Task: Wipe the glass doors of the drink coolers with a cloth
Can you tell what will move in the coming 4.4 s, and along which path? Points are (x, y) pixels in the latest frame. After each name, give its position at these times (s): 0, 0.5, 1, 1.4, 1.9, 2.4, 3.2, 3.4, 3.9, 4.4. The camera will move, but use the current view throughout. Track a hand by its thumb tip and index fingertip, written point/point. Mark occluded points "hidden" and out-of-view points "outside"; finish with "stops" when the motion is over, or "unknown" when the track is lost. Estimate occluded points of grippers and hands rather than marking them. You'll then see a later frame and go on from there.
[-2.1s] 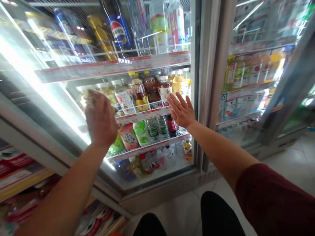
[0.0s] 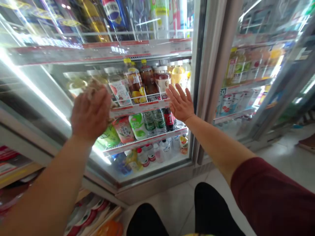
brown and beige cloth: (94, 93) (91, 118) (88, 137) (108, 146) (130, 134) (157, 126) (157, 131) (134, 123) (122, 133) (104, 142)
left hand: (112, 113)/(110, 97) (109, 132)/(108, 119) (107, 142)/(96, 130) (122, 147)/(115, 138) (143, 139)/(137, 129) (165, 134)/(166, 124) (159, 137)/(165, 128) (146, 134)/(147, 124) (137, 143)/(135, 133) (122, 146)/(115, 137)

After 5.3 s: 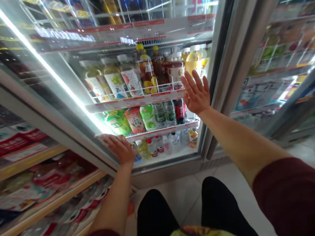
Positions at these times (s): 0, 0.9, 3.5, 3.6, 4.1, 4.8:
brown and beige cloth: (110, 140) (85, 117) (90, 38) (134, 62) (144, 76) (124, 80)
left hand: (125, 141)/(110, 135) (106, 121)/(90, 110) (124, 64)/(102, 31) (144, 83)/(139, 63) (150, 95)/(149, 83) (138, 103)/(139, 87)

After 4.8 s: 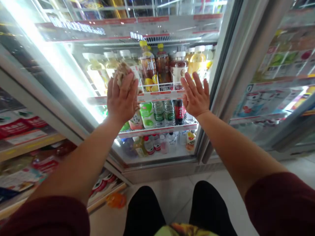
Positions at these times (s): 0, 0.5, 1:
brown and beige cloth: (124, 76) (137, 107) (149, 114)
left hand: (136, 100)/(138, 84) (140, 121)/(149, 112) (147, 125)/(158, 119)

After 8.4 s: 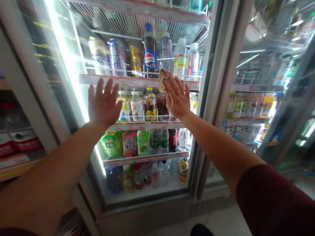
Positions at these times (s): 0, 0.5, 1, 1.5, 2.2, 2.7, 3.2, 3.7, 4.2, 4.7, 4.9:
brown and beige cloth: (166, 81) (180, 68) (185, 53) (172, 59) (153, 81) (154, 71) (154, 73) (148, 79) (143, 85) (138, 87) (144, 76)
right hand: (169, 94)/(164, 82) (178, 87)/(180, 71) (178, 79)/(180, 62) (166, 78)/(168, 61) (157, 84)/(151, 76) (158, 80)/(148, 68) (155, 87)/(145, 71) (154, 88)/(140, 74) (144, 92)/(132, 81) (144, 95)/(130, 87) (146, 90)/(134, 81)

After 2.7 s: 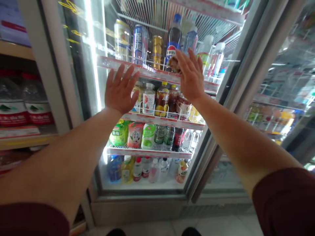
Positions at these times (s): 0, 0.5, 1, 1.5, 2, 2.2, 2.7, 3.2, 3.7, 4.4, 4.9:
brown and beige cloth: (177, 64) (177, 67) (169, 72) (163, 78) (158, 79) (166, 68) (164, 93) (174, 84) (179, 112) (189, 106) (180, 97)
left hand: (144, 92)/(139, 73) (140, 92)/(138, 73) (138, 94)/(138, 72) (137, 93)/(137, 72) (137, 94)/(137, 72) (137, 94)/(137, 72) (137, 94)/(137, 71) (137, 94)/(137, 71) (137, 94)/(137, 71) (136, 94)/(136, 71) (139, 95)/(137, 71)
right hand: (180, 75)/(171, 61) (174, 82)/(168, 63) (174, 82)/(162, 66) (164, 84)/(152, 71) (163, 88)/(149, 77) (166, 83)/(154, 72) (167, 103)/(155, 90) (172, 100)/(169, 80) (183, 110)/(171, 105) (195, 109)/(184, 98) (185, 98)/(175, 88)

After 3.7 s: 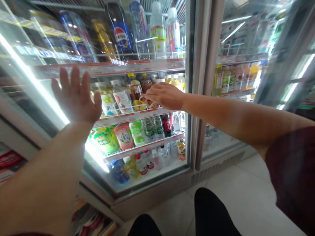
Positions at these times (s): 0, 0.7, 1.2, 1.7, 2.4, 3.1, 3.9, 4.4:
brown and beige cloth: (152, 101) (160, 92) (148, 86) (131, 58) (126, 74) (134, 74) (151, 59) (161, 65)
right hand: (154, 97)/(142, 97) (167, 93)/(153, 85) (152, 85)/(138, 78) (139, 71)/(123, 59) (127, 79)/(109, 70) (136, 83)/(119, 74) (153, 68)/(140, 55) (161, 68)/(152, 56)

